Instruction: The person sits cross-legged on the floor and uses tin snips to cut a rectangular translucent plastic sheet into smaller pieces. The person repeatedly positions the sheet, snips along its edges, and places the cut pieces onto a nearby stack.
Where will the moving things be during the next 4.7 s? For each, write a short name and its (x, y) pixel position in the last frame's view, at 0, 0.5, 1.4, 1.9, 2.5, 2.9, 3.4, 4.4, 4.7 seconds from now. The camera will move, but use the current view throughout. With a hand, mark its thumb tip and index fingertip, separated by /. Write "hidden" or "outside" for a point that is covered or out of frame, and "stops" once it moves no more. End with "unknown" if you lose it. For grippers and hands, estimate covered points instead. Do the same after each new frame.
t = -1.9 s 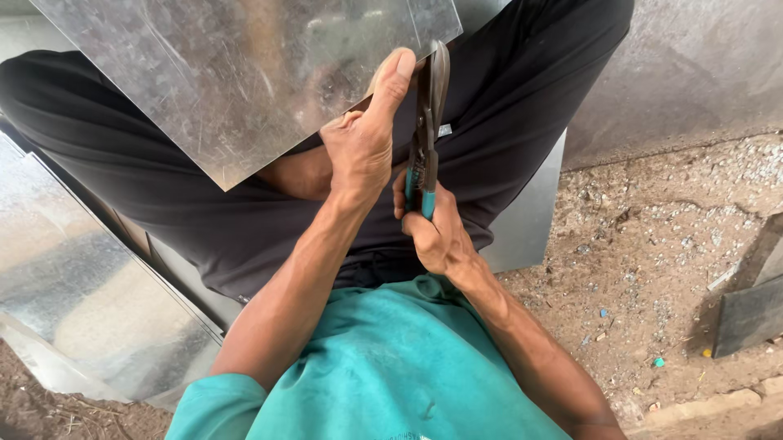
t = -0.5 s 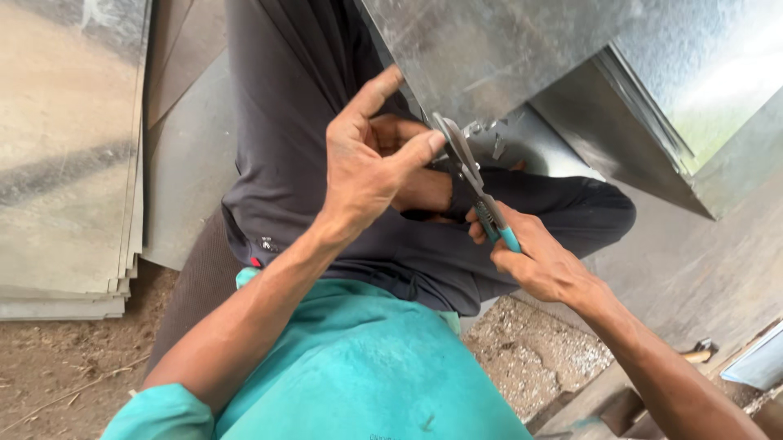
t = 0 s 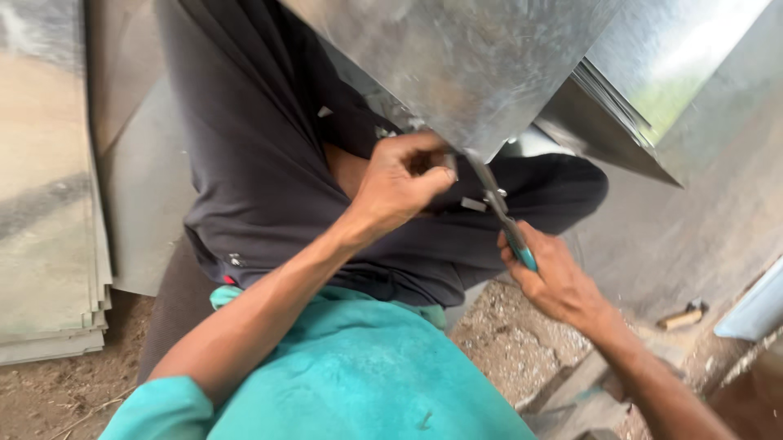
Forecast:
tin snips with teal handles: (499, 208) (436, 230) (436, 272) stops
rectangular shiny grey sheet: (465, 55) (540, 110) (528, 133) (684, 200) stops
left hand: (461, 175)/(460, 146) (384, 139)/(389, 119) outside/(414, 31) (440, 183)/(448, 175) (391, 136)/(410, 120) (349, 120)/(355, 98) (386, 138)/(403, 114) (325, 139)/(327, 139) (410, 150)/(431, 125)
right hand: (518, 266)/(507, 243) (444, 296)/(424, 258) (437, 319)/(432, 314) (420, 314)/(418, 310) stops

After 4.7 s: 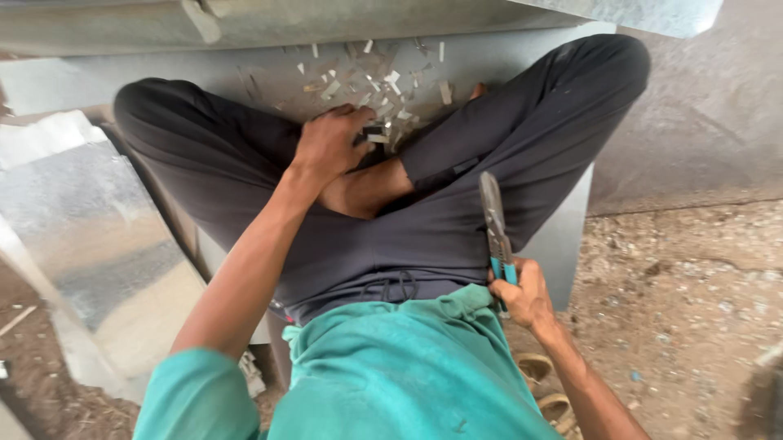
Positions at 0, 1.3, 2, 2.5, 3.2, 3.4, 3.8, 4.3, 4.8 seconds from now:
tin snips with teal handles: (497, 235) (507, 223) (392, 157) (386, 136) (446, 249) (446, 249) (446, 249) (446, 249) (488, 237)
rectangular shiny grey sheet: (648, 12) hidden outside outside (382, 53) (382, 53) (382, 53) (382, 53) (438, 16)
right hand: (495, 284)/(496, 282) (500, 274)/(501, 271) (429, 209)/(409, 193) (440, 157)/(439, 160) (442, 235)/(440, 210) (359, 233)/(356, 217) (365, 239)/(372, 232) (454, 200)/(464, 200) (510, 286)/(531, 254)

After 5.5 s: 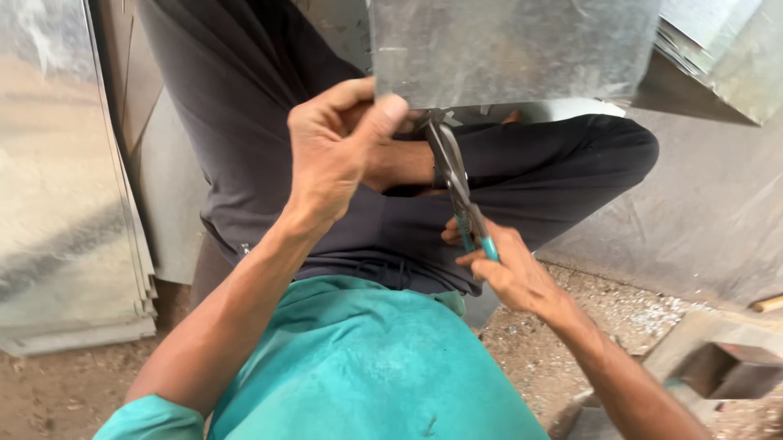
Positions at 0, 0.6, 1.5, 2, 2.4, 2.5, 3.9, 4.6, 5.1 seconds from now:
tin snips with teal handles: (459, 193) (466, 166) (525, 183) (468, 219) (426, 159) (414, 148) (557, 192) (522, 208) (506, 177)
rectangular shiny grey sheet: (514, 49) (505, 48) (439, 41) (458, 31) (444, 18) (443, 22) outside outside outside
left hand: (394, 103)/(398, 87) (395, 75)/(392, 86) (529, 113)/(526, 104) (429, 45)/(415, 62) (388, 117)/(347, 39) (387, 112)/(346, 34) (541, 135)/(533, 123) (528, 123)/(510, 116) outside
right hand: (478, 266)/(453, 221) (495, 220)/(486, 213) (481, 249)/(470, 235) (469, 274)/(460, 265) (465, 242)/(431, 191) (463, 234)/(430, 180) (472, 245)/(466, 208) (475, 248)/(474, 240) unknown

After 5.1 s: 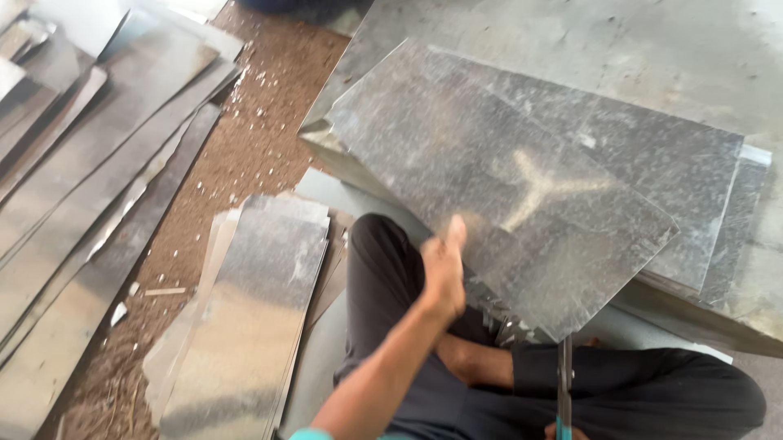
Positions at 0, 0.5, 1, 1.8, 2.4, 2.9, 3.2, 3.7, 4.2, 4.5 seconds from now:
tin snips with teal handles: (588, 399) (576, 379) (581, 382) (562, 428) stops
rectangular shiny grey sheet: (495, 183) (270, 246) (247, 302) stops
left hand: (462, 227)/(469, 240) (265, 271)/(268, 277) (416, 215)/(413, 198) (470, 339)/(480, 332) (464, 345)/(490, 346) (465, 335)/(479, 339) (478, 321)/(486, 320) (480, 308)/(487, 303) stops

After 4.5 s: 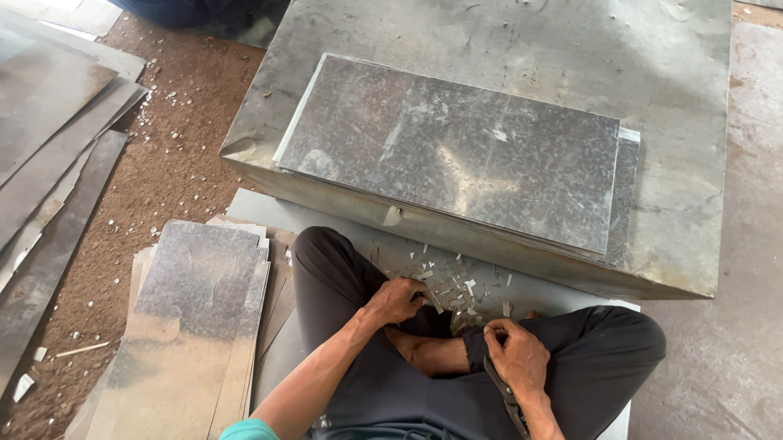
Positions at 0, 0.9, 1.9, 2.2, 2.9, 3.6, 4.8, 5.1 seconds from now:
left hand: (425, 301)/(430, 295) (425, 297)/(430, 294) (429, 297)/(434, 291) (425, 296)/(433, 292) (422, 295)/(430, 291) (427, 288)/(429, 284) (416, 281)/(419, 269) (420, 272)/(424, 266)
right hand: (488, 328)/(492, 324) (487, 330)/(493, 325) (443, 182)/(440, 162) (464, 249)/(468, 206) (460, 252)/(468, 207) (462, 254)/(469, 222) (448, 322)/(445, 313) (448, 316)/(444, 309)

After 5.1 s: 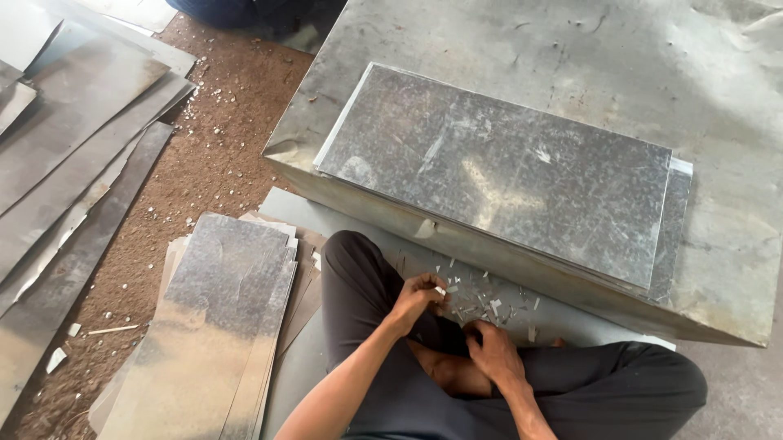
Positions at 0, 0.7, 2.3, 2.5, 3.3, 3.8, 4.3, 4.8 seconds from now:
right hand: (470, 336)/(467, 328) (470, 338)/(466, 330) (471, 340)/(469, 332) (472, 341)/(469, 333) (471, 340)/(469, 333) (475, 331)/(472, 324) (569, 240)/(581, 218) (528, 335)/(527, 324)

